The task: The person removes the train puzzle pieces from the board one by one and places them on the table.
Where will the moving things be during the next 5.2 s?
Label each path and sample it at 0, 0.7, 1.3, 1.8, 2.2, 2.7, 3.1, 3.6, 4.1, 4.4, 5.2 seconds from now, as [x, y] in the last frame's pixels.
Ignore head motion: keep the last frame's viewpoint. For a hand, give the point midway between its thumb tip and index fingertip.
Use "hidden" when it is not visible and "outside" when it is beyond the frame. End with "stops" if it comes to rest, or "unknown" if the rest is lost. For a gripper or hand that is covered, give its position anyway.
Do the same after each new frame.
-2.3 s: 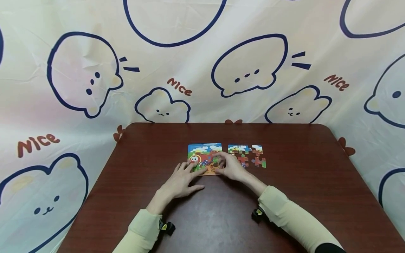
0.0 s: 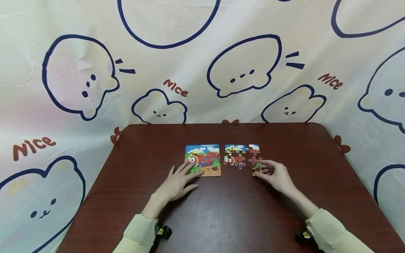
left hand: [196, 178] [196, 179] [196, 178] [191, 172] [190, 169] [190, 170] [191, 172] [191, 172] stops
right hand: [252, 168] [254, 173] [253, 172] [240, 163] [219, 161] [207, 165] [198, 167] [198, 169] [199, 168] [198, 167] [198, 164]

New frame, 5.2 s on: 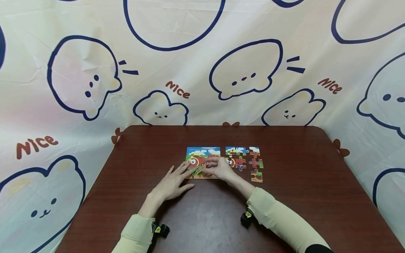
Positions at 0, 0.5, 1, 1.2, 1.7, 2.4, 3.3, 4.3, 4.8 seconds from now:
orange edge puzzle piece with green tab: [201, 169] [201, 168] [214, 166] [224, 165] [241, 169] [241, 172] stops
right hand: [198, 166] [199, 167] [214, 162] [222, 163] [238, 167] [239, 171] [239, 168] [217, 163] [200, 167]

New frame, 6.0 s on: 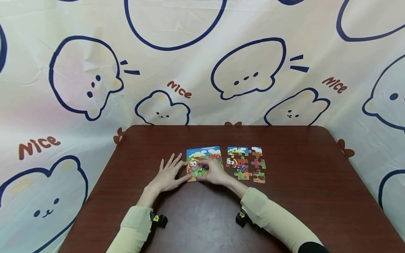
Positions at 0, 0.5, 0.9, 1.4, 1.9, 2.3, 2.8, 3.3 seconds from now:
corner puzzle piece with green cacti: [195, 174] [195, 173] [195, 173] [195, 172] [198, 171] [217, 168] [229, 171] [231, 173]
right hand: [192, 171] [192, 169] [191, 170] [191, 171] [198, 165] [213, 164] [224, 169] [225, 171]

